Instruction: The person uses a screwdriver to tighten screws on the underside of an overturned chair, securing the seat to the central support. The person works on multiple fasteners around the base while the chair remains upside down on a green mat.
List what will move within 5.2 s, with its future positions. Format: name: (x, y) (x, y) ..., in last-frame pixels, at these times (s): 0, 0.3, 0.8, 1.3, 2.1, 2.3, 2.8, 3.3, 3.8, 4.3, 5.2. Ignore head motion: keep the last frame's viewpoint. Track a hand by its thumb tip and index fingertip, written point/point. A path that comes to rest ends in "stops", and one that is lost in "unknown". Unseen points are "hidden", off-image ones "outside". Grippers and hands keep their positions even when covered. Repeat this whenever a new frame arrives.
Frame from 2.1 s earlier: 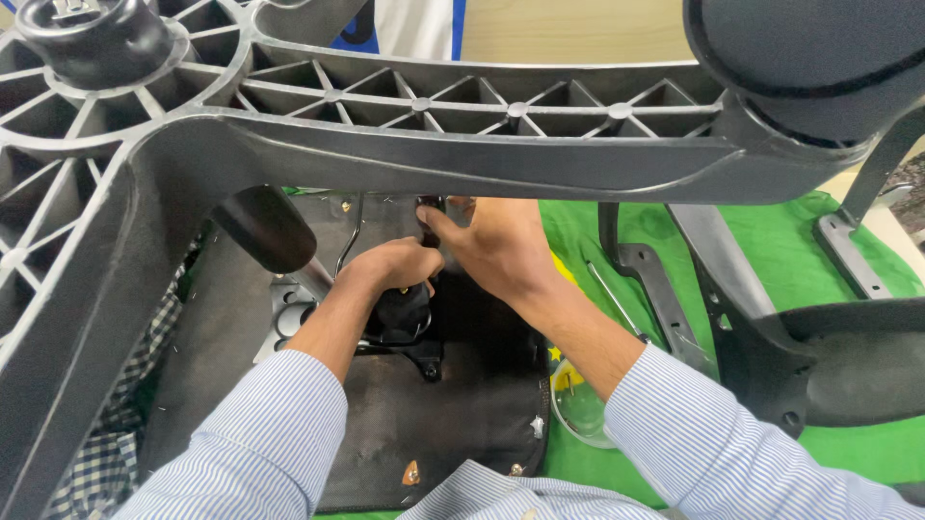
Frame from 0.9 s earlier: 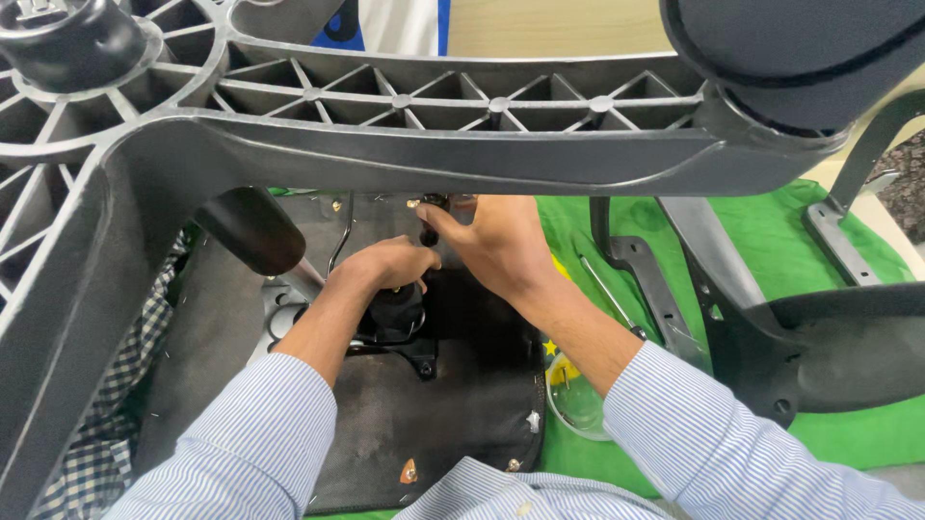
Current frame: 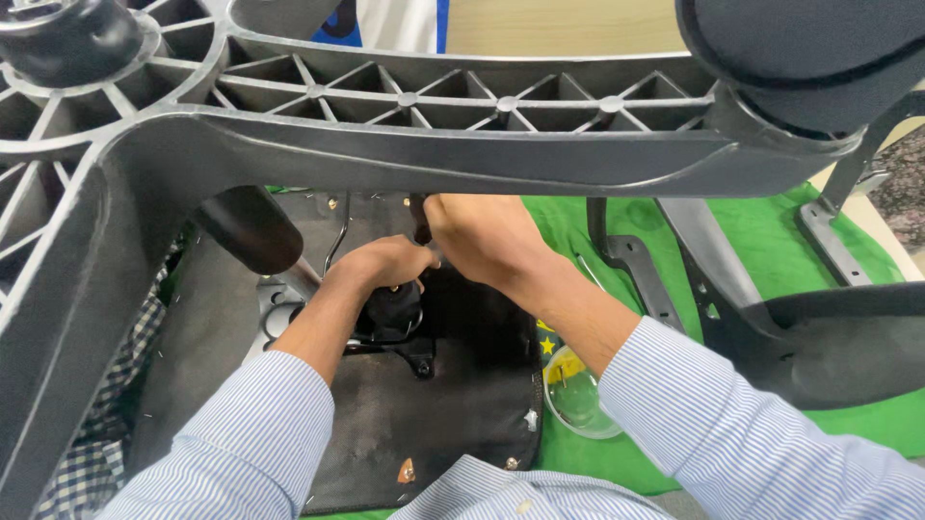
black-handled screwdriver: (422, 220) (408, 218) (419, 224) (437, 213) (435, 213) (429, 207) (429, 215) (404, 214) (419, 210) (420, 201) (438, 213)
left hand: (433, 264)/(419, 275) (438, 272)/(443, 266) (441, 250)/(434, 259) (438, 256)/(418, 260) (438, 245)/(437, 261) (444, 247)/(426, 262) (430, 254)/(419, 263) (435, 259)/(448, 249) (443, 256)/(443, 252) (438, 244)/(433, 260) (432, 238)/(429, 217)
right hand: (430, 202)/(434, 204) (393, 243)/(408, 207) (429, 243)/(404, 225) (417, 208)/(430, 185) (429, 238)/(403, 203) (416, 212)/(409, 190) (422, 240)/(400, 207) (410, 223)/(375, 202) (420, 225)/(396, 200) (430, 218)/(430, 201) (440, 215)/(444, 188)

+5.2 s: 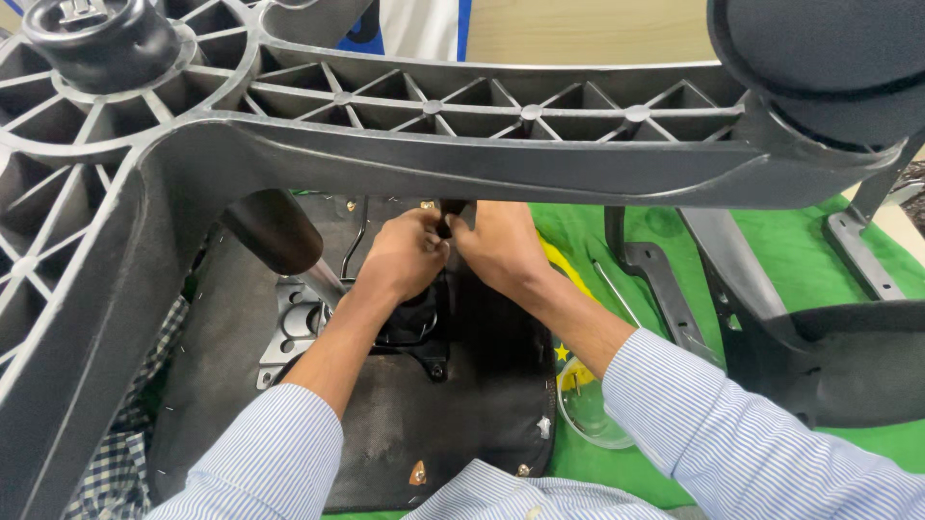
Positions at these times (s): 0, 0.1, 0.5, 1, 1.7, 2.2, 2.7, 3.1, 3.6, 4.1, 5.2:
black-handled screwdriver: (449, 218) (448, 218) (438, 215) (439, 212) (436, 208) (437, 211) (439, 208) (426, 208) (420, 204) (435, 208) (433, 214)
left hand: (444, 243)/(441, 222) (448, 242)/(443, 226) (444, 236)/(442, 224) (445, 235)/(441, 224) (458, 209)/(422, 189) (453, 219)/(440, 197) (461, 217)/(436, 209) (443, 220)/(435, 196) (441, 208)/(432, 202) (452, 219)/(426, 217) (455, 220)/(454, 207)
right hand: (452, 220)/(456, 192) (452, 222)/(448, 197) (467, 271)/(453, 236) (445, 267)/(445, 266) (443, 264)/(449, 264) (447, 268)/(449, 259) (436, 266)/(447, 261) (440, 268)/(446, 258) (438, 264)/(445, 262) (438, 267)/(451, 260) (442, 265)/(447, 253)

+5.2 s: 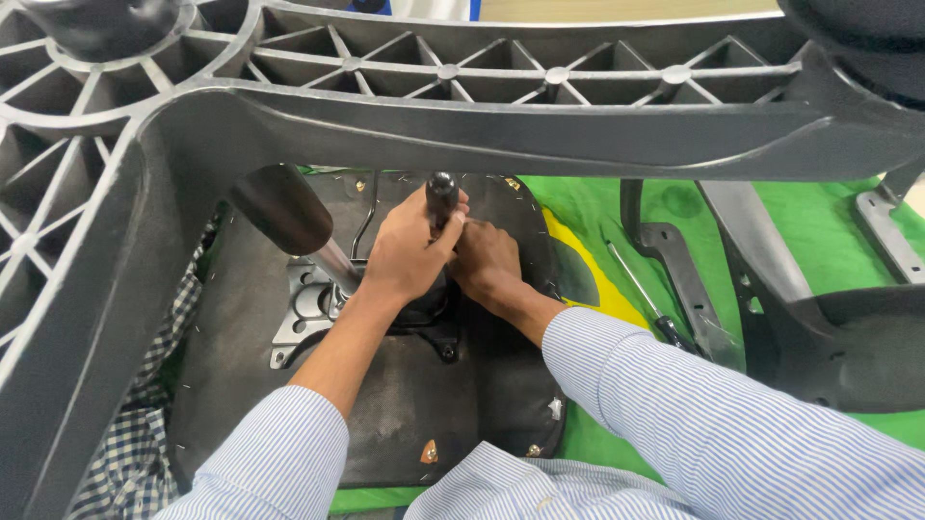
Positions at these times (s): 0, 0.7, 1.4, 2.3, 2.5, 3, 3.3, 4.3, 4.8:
black-handled screwdriver: (441, 204) (445, 192) (450, 199) (445, 196) (448, 194) (452, 194) (463, 196) (456, 200) (461, 208)
left hand: (464, 209)/(462, 196) (452, 211)/(456, 205) (464, 217)/(465, 192) (451, 204)/(452, 198) (457, 205)/(447, 195) (464, 216)/(437, 208) (463, 212)/(451, 187) (469, 220)/(448, 204) (468, 228)/(474, 210)

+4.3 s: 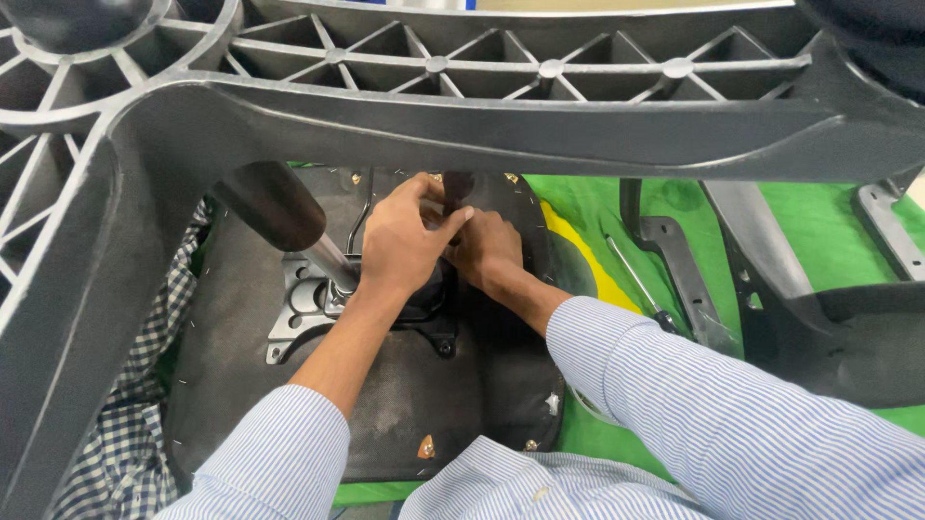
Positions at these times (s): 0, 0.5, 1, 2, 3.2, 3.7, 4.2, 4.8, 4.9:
black-handled screwdriver: (455, 192) (461, 200) (448, 193) (443, 188) (447, 182) (459, 184) (590, 294) (597, 332) (608, 313)
left hand: (469, 213)/(447, 196) (468, 221)/(474, 203) (468, 203)/(455, 195) (452, 194)/(449, 183) (455, 192)/(447, 173) (468, 198)/(452, 174) (558, 292)/(577, 268) (525, 323)/(529, 302) (486, 313)/(493, 298)
right hand: (445, 248)/(456, 238) (449, 243)/(459, 241) (443, 249)/(450, 237) (447, 244)/(442, 232) (451, 241)/(444, 233) (472, 230)/(469, 235) (575, 255)/(553, 278) (566, 306)/(555, 303) (580, 314)/(570, 310)

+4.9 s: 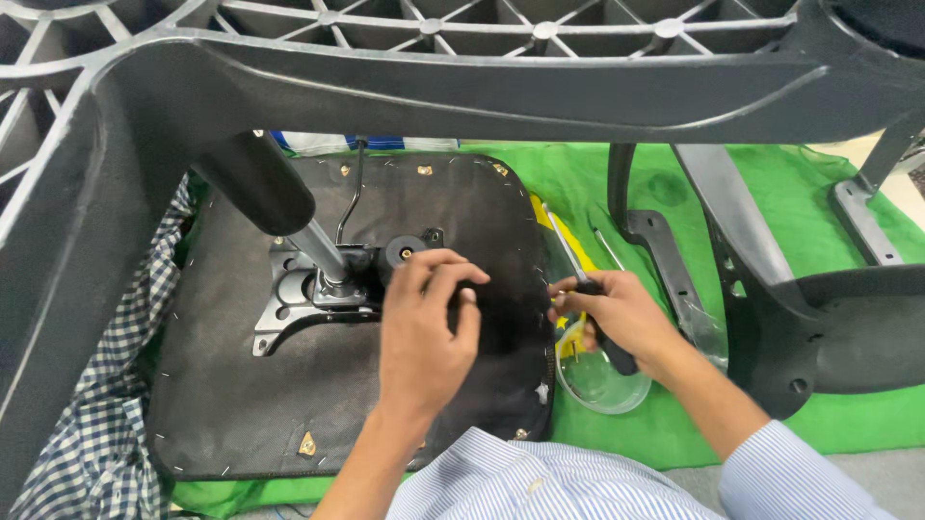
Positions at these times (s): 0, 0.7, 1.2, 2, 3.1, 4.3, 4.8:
black-handled screwdriver: (593, 300) (564, 315) (532, 331) (527, 283) (516, 296) (443, 312) (351, 352)
left hand: (470, 293)/(476, 278) (428, 355)/(435, 327) (433, 363)/(441, 336) (270, 331)/(270, 317) (287, 280)/(283, 258) (335, 318)/(322, 306) (340, 314)/(323, 306)
right hand: (565, 302)/(556, 297) (566, 337)/(546, 285) (544, 353)/(526, 314) (536, 273)/(535, 255) (530, 284)/(528, 278) (467, 307)/(469, 300) (403, 361)/(375, 317)

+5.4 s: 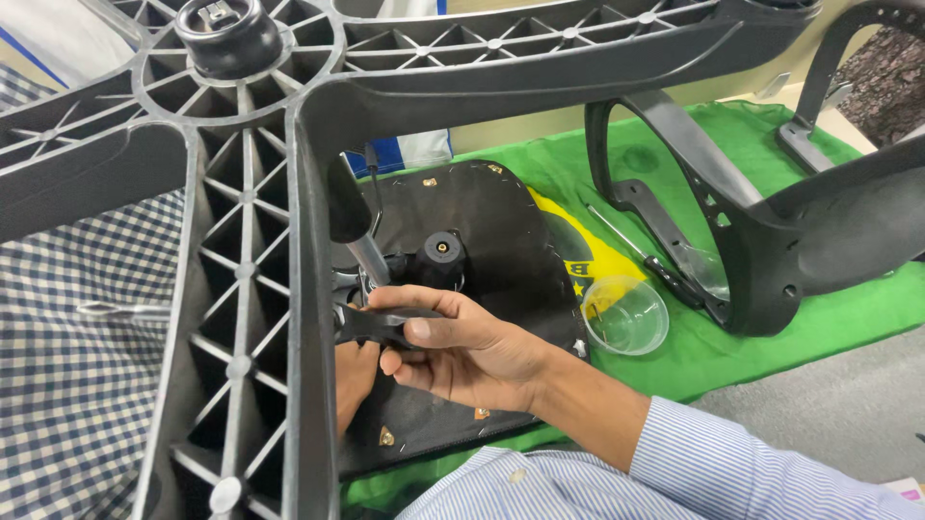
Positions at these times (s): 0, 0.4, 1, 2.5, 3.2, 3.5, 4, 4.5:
black-handled screwdriver: (354, 324) (230, 250) (250, 226) (421, 294) (336, 289) (306, 283) (293, 263) hidden
left hand: (376, 334)/(376, 336) (374, 330)/(377, 330) (363, 334)/(366, 329) (369, 321)/(363, 325) (312, 285)/(309, 266) (316, 285)/(317, 273) stops
right hand: (411, 323)/(371, 300) (440, 318)/(401, 293) (449, 317)/(418, 291) (462, 300)/(452, 286) (332, 302)/(343, 274) (295, 297)/(301, 269) (283, 276)/(298, 249) (302, 281)/(300, 262)

